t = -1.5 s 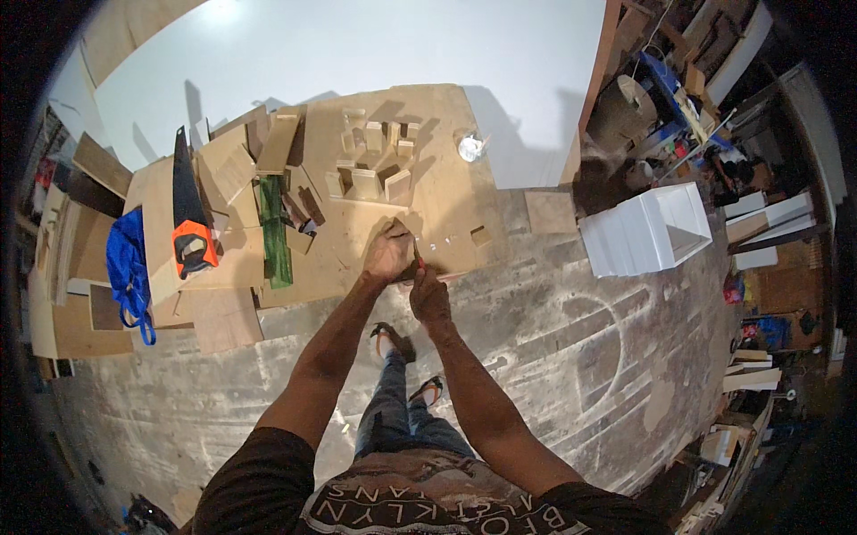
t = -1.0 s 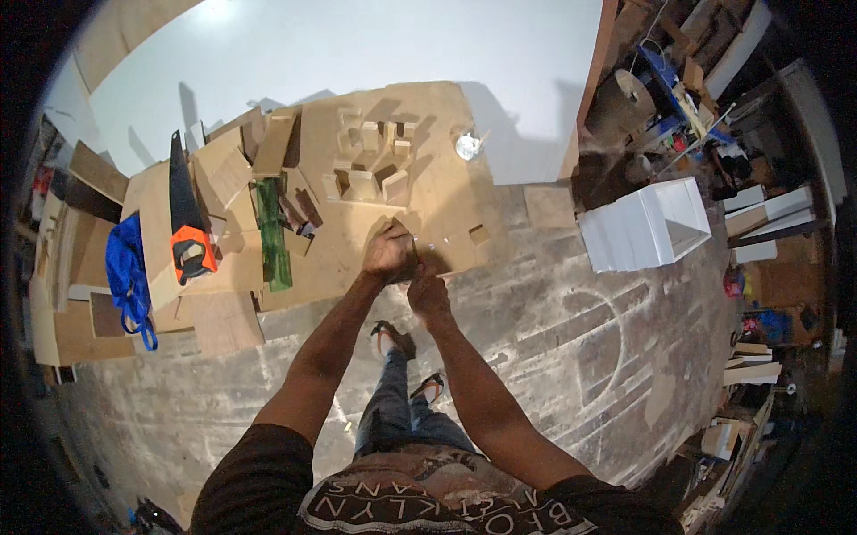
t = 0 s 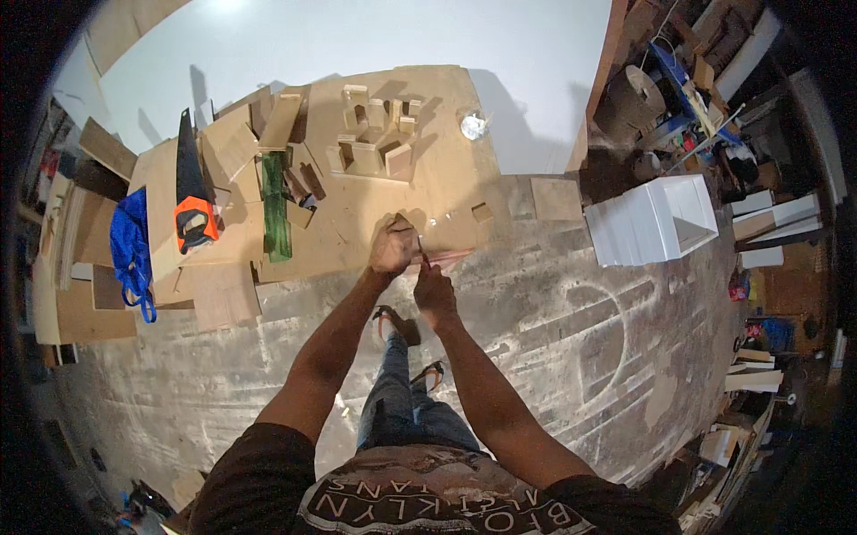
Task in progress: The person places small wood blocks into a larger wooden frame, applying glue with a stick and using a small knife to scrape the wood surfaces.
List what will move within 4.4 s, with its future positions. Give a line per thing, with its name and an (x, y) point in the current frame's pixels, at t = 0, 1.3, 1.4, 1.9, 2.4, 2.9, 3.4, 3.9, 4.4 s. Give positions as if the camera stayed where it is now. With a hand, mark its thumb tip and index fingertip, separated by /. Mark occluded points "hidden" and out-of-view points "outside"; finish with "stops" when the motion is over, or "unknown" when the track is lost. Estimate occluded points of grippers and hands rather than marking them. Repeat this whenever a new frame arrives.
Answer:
red utility knife: (424, 259) (421, 262) (426, 259) (434, 265) (491, 265) (489, 236) (453, 246) (482, 253) (471, 281)
left hand: (417, 244)/(416, 239) (414, 245)/(411, 242) (416, 243)/(413, 240) (391, 227)/(397, 219) (420, 237)/(419, 235) (421, 222)/(416, 211) (421, 224)/(420, 210) (401, 224)/(404, 219) (403, 219)/(405, 214)
right hand: (420, 266)/(428, 276) (416, 271)/(424, 274) (420, 272)/(427, 274) (436, 263)/(433, 281) (500, 258)/(486, 282) (483, 244)/(487, 249) (453, 248)/(454, 238) (478, 259)/(479, 270) (469, 288)/(467, 303)

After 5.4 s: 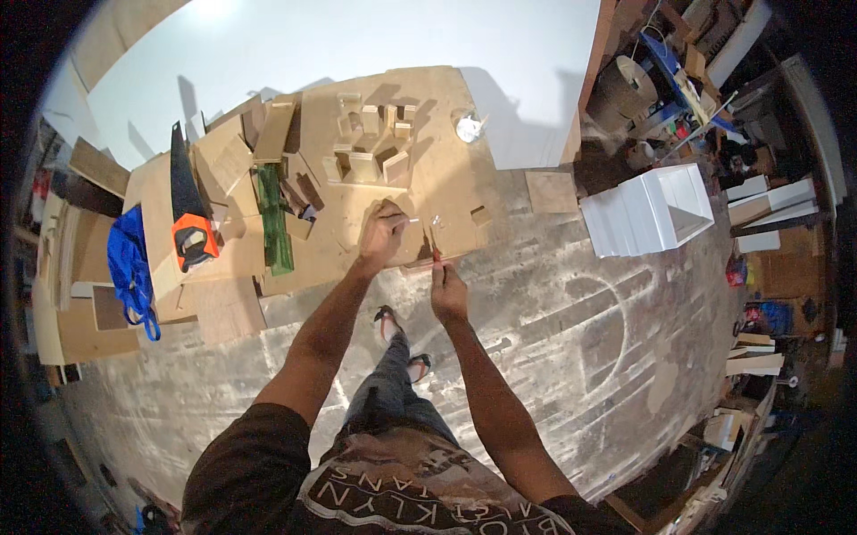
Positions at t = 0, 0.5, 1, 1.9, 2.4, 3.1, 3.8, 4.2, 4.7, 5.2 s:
red utility knife: (438, 258) (422, 244) (422, 244) (422, 246) (426, 246) (421, 265) (433, 248) (433, 262) (423, 263) (423, 258)
thin wooden stick: (408, 221) (404, 220) (407, 220) (405, 218) hidden hidden (420, 237) (413, 237) (409, 237) (406, 239)
left hand: (403, 222)/(407, 221) (404, 222)/(408, 220) (405, 224)/(409, 222) (405, 224)/(409, 222) (409, 227)/(414, 220) (410, 241)/(412, 237) (417, 237)/(421, 234) (411, 238)/(417, 235) (407, 236)/(411, 235) (407, 239)/(410, 241)
right hand: (435, 264)/(437, 273) (420, 248)/(422, 250) (421, 250)/(422, 253) (420, 252)/(423, 255) (421, 252)/(424, 245) (415, 279)/(420, 280) (432, 253)/(429, 256) (430, 269)/(435, 273) (422, 265)/(426, 276) (417, 262)/(422, 276)

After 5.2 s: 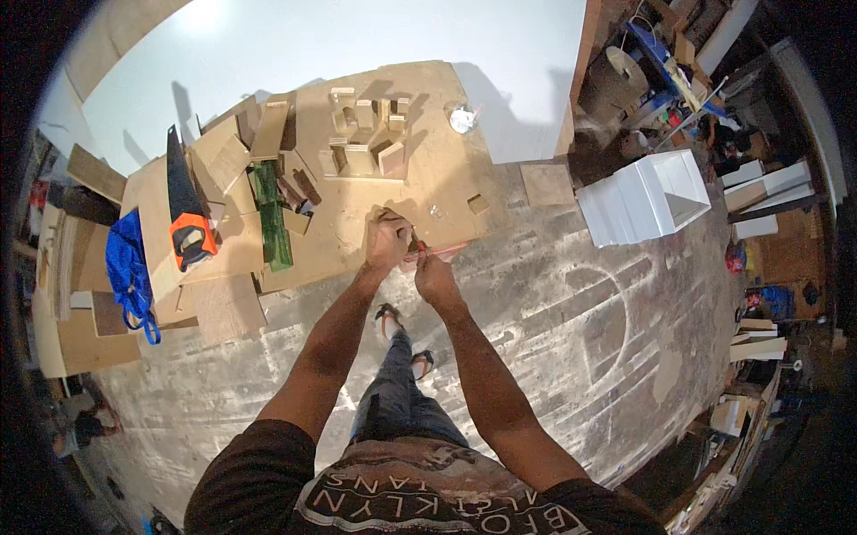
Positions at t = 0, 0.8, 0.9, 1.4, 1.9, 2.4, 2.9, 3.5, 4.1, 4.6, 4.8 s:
red utility knife: (422, 249) (422, 250) (421, 259) (431, 259) (442, 249) (469, 275) (459, 290) (455, 295) (421, 238) stops
thin wooden stick: (404, 230) (408, 229) (404, 229) (401, 228) (401, 226) (424, 215) (399, 226) (407, 212) stops
left hand: (406, 230)/(408, 231) (409, 229)/(410, 228) (405, 233)/(407, 230) (398, 228)/(403, 224) (397, 228)/(400, 220) (422, 215)/(423, 211) (397, 228)/(398, 223) (405, 213)/(406, 211) stops
right hand: (416, 252)/(422, 267) (418, 257)/(426, 265) (416, 265)/(425, 273) (430, 262)/(436, 272) (442, 250)/(442, 261) (471, 279)/(462, 297) (462, 296)/(454, 315) (458, 301)/(452, 318) (423, 241)/(422, 242) stops

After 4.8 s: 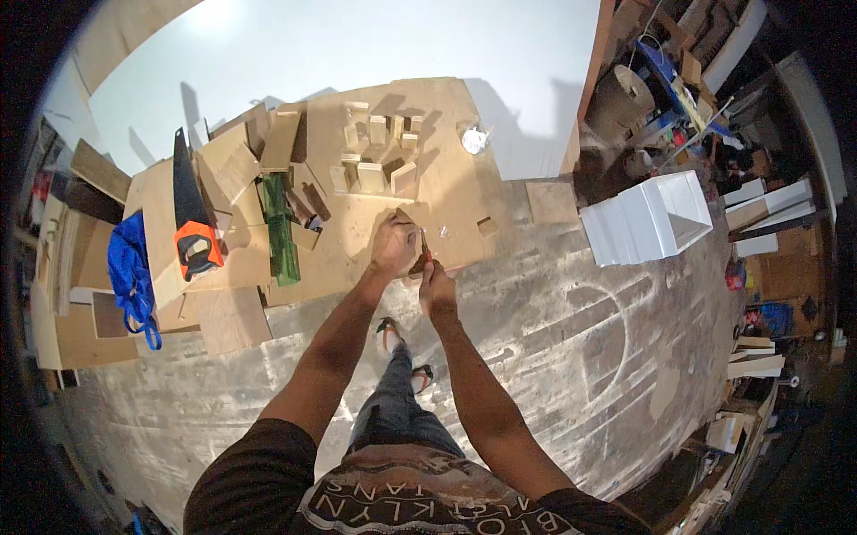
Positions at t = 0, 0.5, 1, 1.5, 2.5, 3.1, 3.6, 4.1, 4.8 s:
red utility knife: (428, 257) (428, 254) (428, 255) (430, 269) (431, 266) (452, 264) (496, 284) (503, 265) (494, 208)
left hand: (411, 233)/(415, 234) (412, 232)/(415, 232) (415, 236)/(418, 234) (421, 248)/(423, 247) (424, 244)/(424, 245) (416, 238)/(417, 235) (407, 241)/(411, 236) (419, 256)/(421, 251) (382, 256)/(378, 247)
right hand: (426, 261)/(426, 260) (428, 260)/(428, 264) (426, 261)/(428, 261) (428, 271)/(430, 276) (431, 270)/(434, 280) (451, 267)/(452, 276) (499, 286)/(487, 303) (508, 267)/(495, 284) (501, 205)/(499, 226)

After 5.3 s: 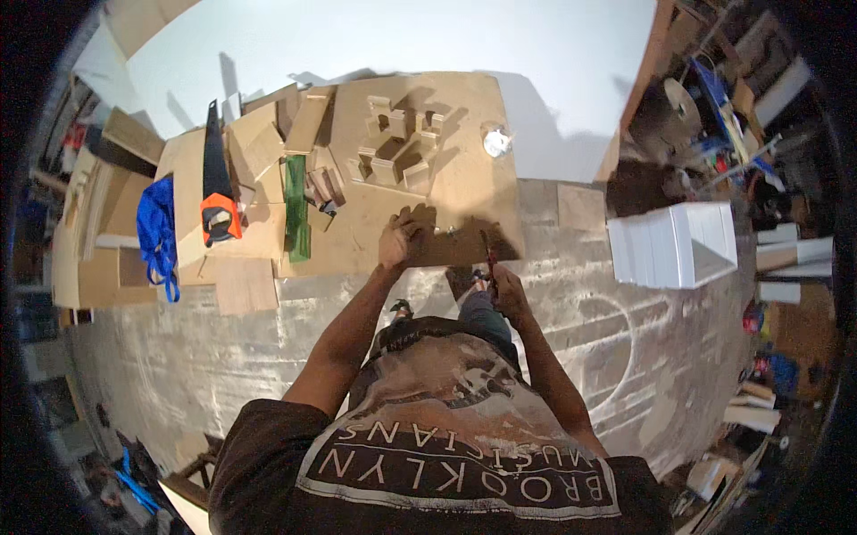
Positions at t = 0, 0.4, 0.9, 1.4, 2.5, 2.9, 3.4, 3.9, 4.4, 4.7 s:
red utility knife: (491, 261) (471, 300) (457, 302) (440, 260) (433, 253) (429, 252) (429, 254) (431, 269) (431, 259) (443, 264)
left hand: (421, 234)/(421, 229) (423, 229)/(425, 226) (427, 228)/(429, 226) (426, 227)/(428, 225) (429, 233)/(429, 231) (426, 228)/(428, 226) (424, 228)/(424, 227) (427, 249)/(425, 247) (426, 253)/(422, 253) (429, 244)/(424, 241)
right hand: (489, 275)/(490, 274) (473, 307)/(463, 318) (455, 306)/(450, 307) (437, 265)/(436, 267) (430, 258)/(433, 261) (425, 257)/(429, 259) (424, 257)/(430, 262) (428, 281)/(434, 279) (428, 276)/(429, 269) (431, 272)/(440, 273)

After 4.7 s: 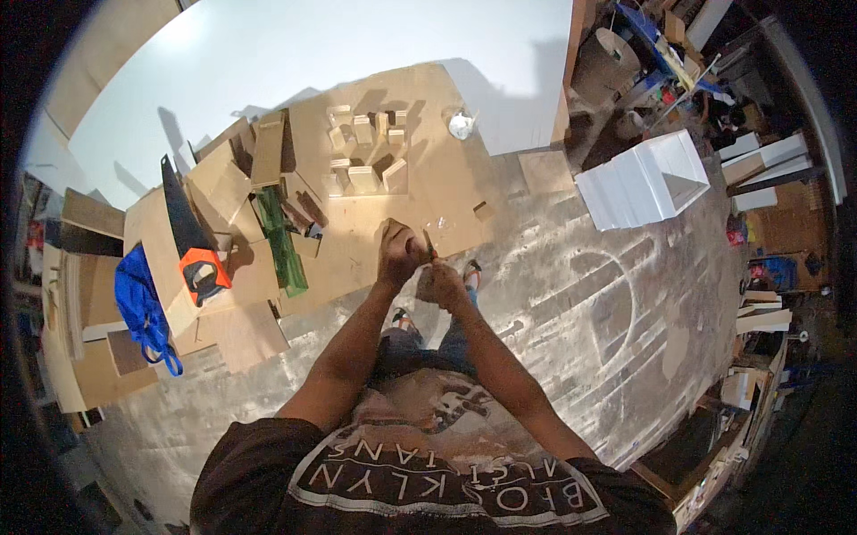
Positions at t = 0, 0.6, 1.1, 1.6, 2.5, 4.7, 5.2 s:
red utility knife: (434, 258) (521, 288) (527, 268) (474, 183) (457, 173) stops
tiny wood piece: hidden hidden hidden hidden hidden (416, 223) (456, 200)
left hand: (418, 242)/(412, 239) (378, 234)/(376, 233) (346, 244)/(350, 249) (363, 269)/(359, 261) (372, 263)/(336, 250) (363, 288)/(361, 283) (355, 282)/(352, 277)
right hand: (425, 270)/(433, 268) (527, 284)/(513, 302) (531, 268)/(518, 286) (479, 193)/(480, 180) (498, 179)/(502, 163) (423, 240)/(421, 233) (446, 200)/(445, 197)

